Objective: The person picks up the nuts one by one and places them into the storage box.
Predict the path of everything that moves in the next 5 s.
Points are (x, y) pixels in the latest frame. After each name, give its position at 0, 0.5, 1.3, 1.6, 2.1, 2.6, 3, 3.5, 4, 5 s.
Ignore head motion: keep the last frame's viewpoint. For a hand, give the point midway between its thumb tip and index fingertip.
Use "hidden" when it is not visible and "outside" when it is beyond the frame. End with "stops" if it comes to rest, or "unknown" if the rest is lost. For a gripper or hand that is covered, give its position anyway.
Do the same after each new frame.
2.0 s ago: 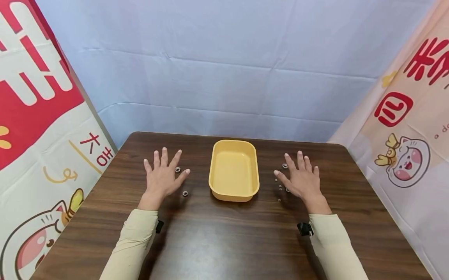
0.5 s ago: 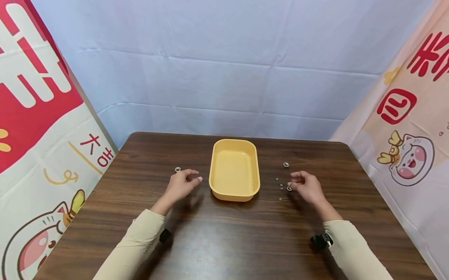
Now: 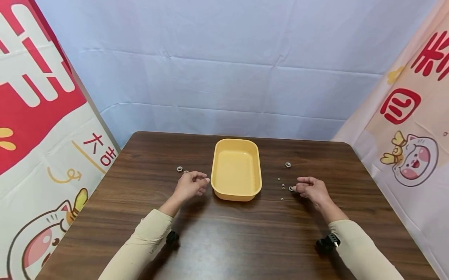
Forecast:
medium silver hex nut: (291, 188) (291, 188) (291, 188) (290, 188) (291, 188) (292, 183) (286, 181) (270, 167) (257, 163) (239, 177)
right hand: (301, 182) (300, 187) (295, 189) (295, 189) (296, 190) (298, 181) (292, 179) (275, 168) (261, 166) (247, 178)

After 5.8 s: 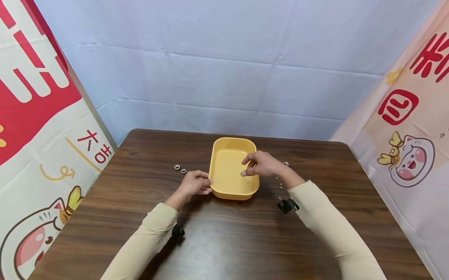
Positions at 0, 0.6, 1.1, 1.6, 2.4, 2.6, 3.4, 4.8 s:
large silver hex nut: hidden hidden (302, 185) (302, 185) (302, 185) (302, 184) (302, 169) (274, 155)
right hand: (248, 169) (261, 170) (287, 164) (295, 166) (307, 183) (305, 184) (305, 170) (278, 157)

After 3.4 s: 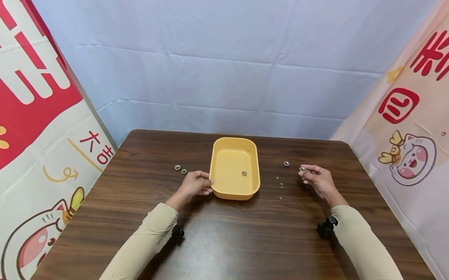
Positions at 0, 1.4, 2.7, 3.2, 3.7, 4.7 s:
large silver hex nut: (302, 169) (274, 155) (236, 160) (232, 166) stops
right hand: (305, 170) (279, 157) (243, 158) (239, 158) (239, 158) (270, 164)

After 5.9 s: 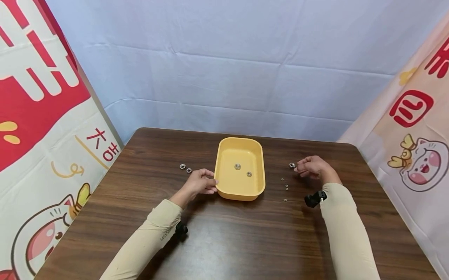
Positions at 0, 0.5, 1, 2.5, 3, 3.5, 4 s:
large silver hex nut: (292, 165) (292, 165) (291, 165) (290, 170) (288, 169) (279, 160) (271, 153)
right hand: (301, 166) (302, 166) (295, 166) (296, 170) (293, 170) (285, 162) (276, 155)

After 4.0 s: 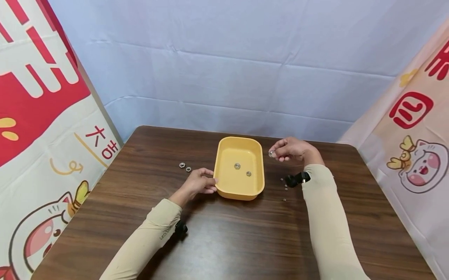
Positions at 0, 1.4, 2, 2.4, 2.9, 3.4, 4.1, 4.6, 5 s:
large silver hex nut: (271, 153) (240, 160) (239, 162) stops
right hand: (276, 155) (247, 160) (245, 157) (239, 153) (240, 155) (254, 160) (275, 164) (285, 173) (288, 176)

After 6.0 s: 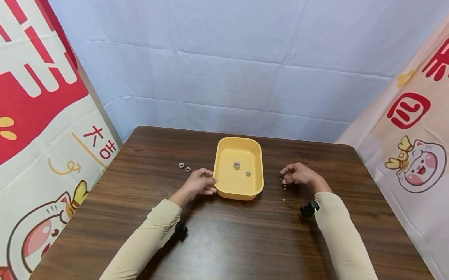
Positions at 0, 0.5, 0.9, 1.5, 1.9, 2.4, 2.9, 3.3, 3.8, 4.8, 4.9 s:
tiny silver nut: (281, 179) (281, 179) (281, 179) (280, 180) (280, 180) (277, 177) (278, 180) (285, 180) (285, 173) (270, 163) (268, 162)
right hand: (287, 177) (286, 179) (287, 180) (287, 180) (288, 180) (283, 178) (285, 181) (291, 180) (292, 175) (278, 165) (276, 163)

